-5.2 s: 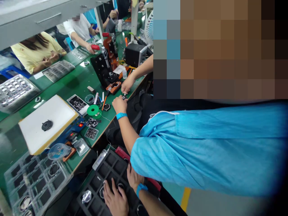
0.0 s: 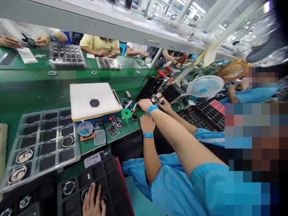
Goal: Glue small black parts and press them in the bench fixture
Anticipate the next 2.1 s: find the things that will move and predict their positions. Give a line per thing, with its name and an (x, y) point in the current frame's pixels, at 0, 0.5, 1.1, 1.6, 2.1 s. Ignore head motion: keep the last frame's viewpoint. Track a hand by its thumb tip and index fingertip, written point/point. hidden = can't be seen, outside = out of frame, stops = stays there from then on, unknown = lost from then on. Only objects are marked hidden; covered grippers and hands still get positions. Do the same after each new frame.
right hand: (139, 108)/(140, 105) (131, 111)/(133, 108) (126, 151)/(126, 140) (109, 191)/(106, 178) (107, 191)/(104, 176)

